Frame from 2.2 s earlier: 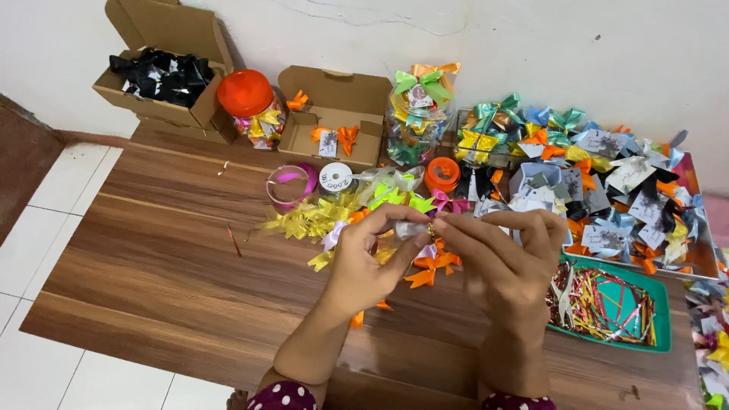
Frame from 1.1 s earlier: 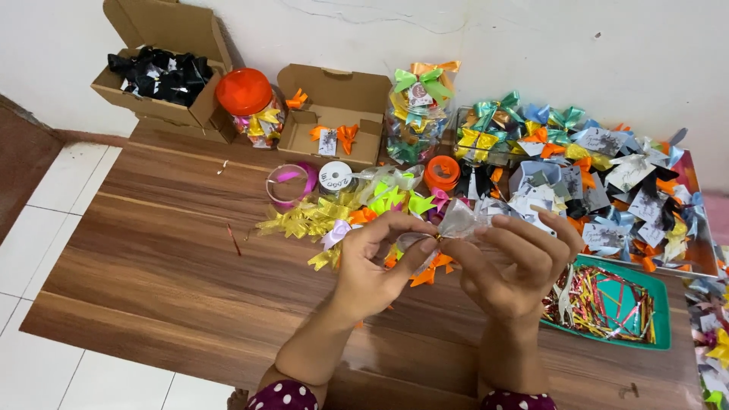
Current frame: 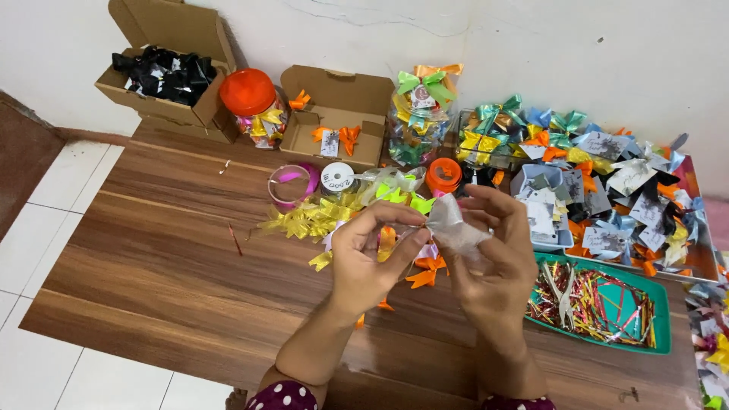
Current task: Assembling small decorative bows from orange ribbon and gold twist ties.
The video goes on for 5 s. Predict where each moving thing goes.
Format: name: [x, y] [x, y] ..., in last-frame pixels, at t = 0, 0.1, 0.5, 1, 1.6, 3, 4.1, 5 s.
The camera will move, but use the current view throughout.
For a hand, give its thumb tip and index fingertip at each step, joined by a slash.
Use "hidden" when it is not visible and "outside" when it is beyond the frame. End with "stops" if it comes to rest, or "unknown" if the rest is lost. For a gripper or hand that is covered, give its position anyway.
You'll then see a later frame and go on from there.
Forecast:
sheer silver bow with gold twist tie: [435, 228] [433, 226] [431, 228] [445, 230] [446, 232] [449, 221] [438, 224] [423, 231]
left hand: [424, 241]/[417, 221] [422, 239]/[417, 221] [422, 234]/[416, 223] [425, 234]/[431, 231] [439, 241]/[439, 225] [436, 225]/[443, 216] [421, 225]/[423, 220] [431, 238]/[429, 226]
right hand: [435, 242]/[450, 216] [434, 243]/[444, 222] [433, 233]/[434, 227] [429, 236]/[440, 230] [446, 229]/[443, 232] [450, 218]/[443, 222] [444, 228]/[446, 226] [439, 221]/[436, 219]

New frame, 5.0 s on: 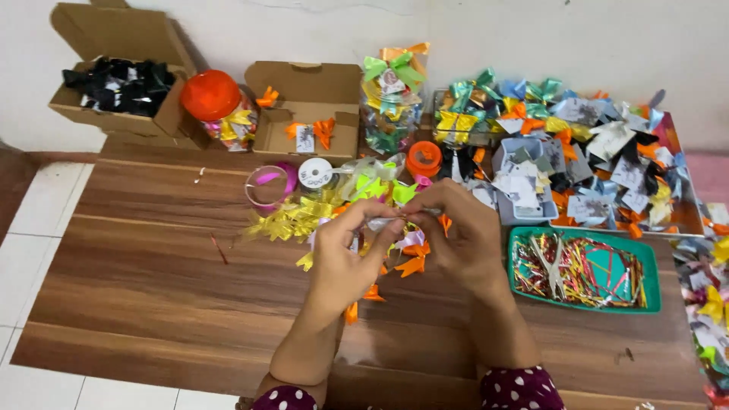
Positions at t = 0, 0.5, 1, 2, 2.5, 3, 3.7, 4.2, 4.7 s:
sheer silver bow with gold twist tie: [393, 221] [377, 212] [373, 213] [375, 222] [381, 213] [398, 221] [414, 232] [408, 230] [401, 239]
small white printed paper tag: hidden hidden hidden [527, 153] [427, 256] [403, 264] [400, 246] [403, 249] [394, 252]
left hand: [401, 227]/[399, 215] [375, 222]/[367, 213] [370, 226]/[365, 216] [368, 240]/[361, 226] [372, 228]/[369, 217] [391, 236]/[389, 223] [405, 263]/[404, 239] [397, 255]/[399, 233] [398, 260]/[402, 248]
right hand: [408, 209]/[404, 207] [530, 191]/[559, 192] [519, 201]/[545, 186] [522, 185]/[538, 168] [441, 264]/[440, 268] [427, 267]/[435, 253] [432, 236]/[445, 233] [417, 239]/[418, 234] [417, 246]/[411, 233]

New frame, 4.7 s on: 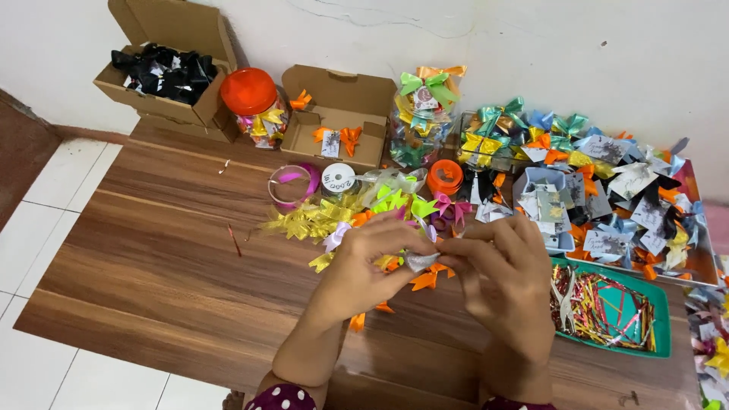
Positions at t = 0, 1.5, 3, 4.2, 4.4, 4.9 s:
sheer silver bow with gold twist tie: [431, 248] [463, 228] [356, 158] [330, 138] stops
small white printed paper tag: [421, 261] [469, 240] [365, 153] [330, 143] stops
sheer silver ribbon strip: hidden hidden hidden [423, 232] [405, 217] [465, 212]
left hand: [424, 269]/[431, 257] [427, 238]/[431, 222] [225, 235]/[193, 219] [428, 247]/[427, 220] [361, 203]/[372, 191] [389, 237]/[423, 202]
right hand: [444, 257]/[442, 244] [467, 222]/[481, 180] [382, 157]/[393, 124] [432, 254]/[423, 236] [463, 250]/[460, 187] [520, 233]/[547, 191]

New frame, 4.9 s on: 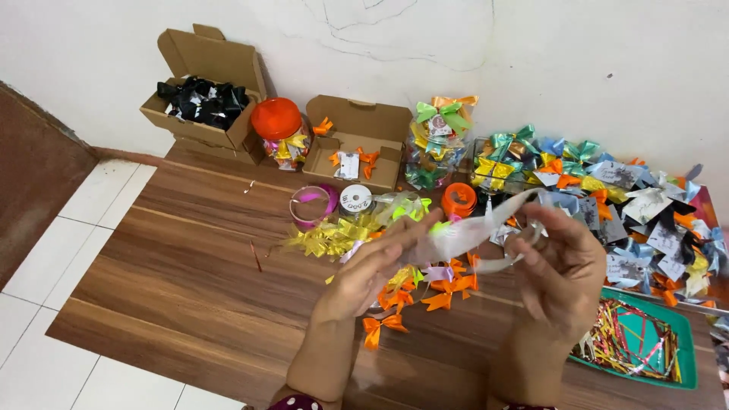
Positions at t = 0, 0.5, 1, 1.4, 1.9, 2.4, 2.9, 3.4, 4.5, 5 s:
sheer silver ribbon strip: [473, 231] [436, 247] [446, 228] [432, 225] [450, 242] [446, 242] [424, 247] [435, 254] stops
left hand: [401, 252]/[433, 221] [418, 245]/[397, 229] [427, 246]/[427, 240] [434, 256]/[430, 235] [442, 259]/[438, 245] [447, 266]/[438, 248] [441, 266]/[433, 238] [438, 264]/[431, 246] [446, 257]/[440, 222] [445, 259]/[440, 245]
right hand: [526, 253]/[549, 213] [466, 304]/[485, 221] [428, 259]/[432, 241] [444, 261]/[452, 240] [445, 253]/[443, 257] [465, 232]/[464, 213] [477, 243]/[440, 251] [473, 251]/[447, 260] [460, 249]/[451, 245] [457, 249]/[449, 250]

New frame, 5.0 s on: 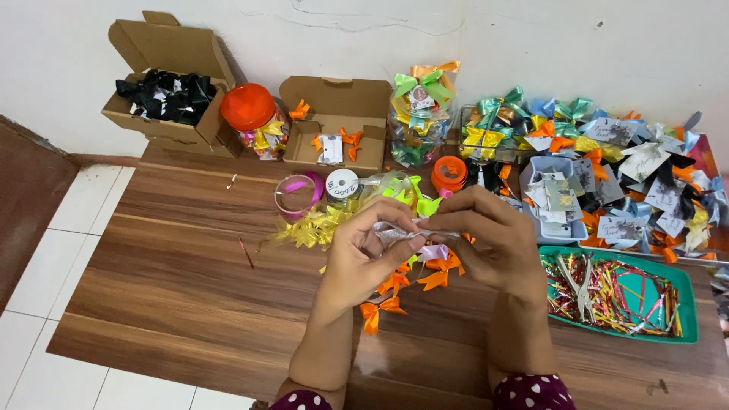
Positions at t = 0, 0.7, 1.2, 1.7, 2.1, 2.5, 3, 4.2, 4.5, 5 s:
sheer silver ribbon strip: [415, 233] [414, 227] [417, 219] [421, 210] [427, 213] [425, 209] [418, 212] [417, 226] stops
left hand: [420, 240]/[414, 227] [414, 239]/[411, 228] [411, 236]/[392, 189] [420, 235]/[396, 180] [421, 233]/[416, 218] [416, 228]/[416, 218] [415, 230]/[414, 220] [419, 234]/[416, 225] stops
right hand: [433, 228]/[425, 230] [435, 223]/[421, 228] [438, 223]/[448, 167] [432, 220]/[463, 148] [439, 217]/[469, 146] [439, 218]/[466, 144] [427, 226]/[428, 186] [446, 222]/[428, 230] [446, 223]/[430, 229] [440, 227]/[431, 224]

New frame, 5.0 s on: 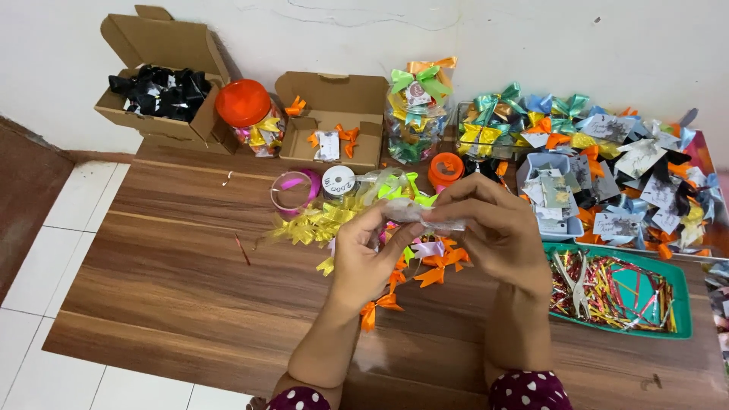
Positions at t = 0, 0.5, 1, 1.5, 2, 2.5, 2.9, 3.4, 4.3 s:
sheer silver ribbon strip: [421, 219] [427, 230] [429, 235] [431, 229] [433, 236] [428, 239] [423, 236] [424, 235] [427, 231]
left hand: [424, 227]/[422, 218] [431, 239]/[428, 217] [427, 239]/[433, 227] [430, 240]/[431, 231] [428, 247]/[431, 242] [419, 253]/[421, 239] [416, 249]/[419, 231] [423, 249]/[418, 235] [432, 251]/[423, 233]
right hand: [442, 222]/[433, 220] [444, 226]/[438, 230] [442, 228]/[434, 222] [444, 228]/[448, 175] [475, 217]/[473, 181] [451, 227]/[459, 172] [453, 226]/[456, 180] [448, 223]/[471, 165] [443, 216]/[497, 154]

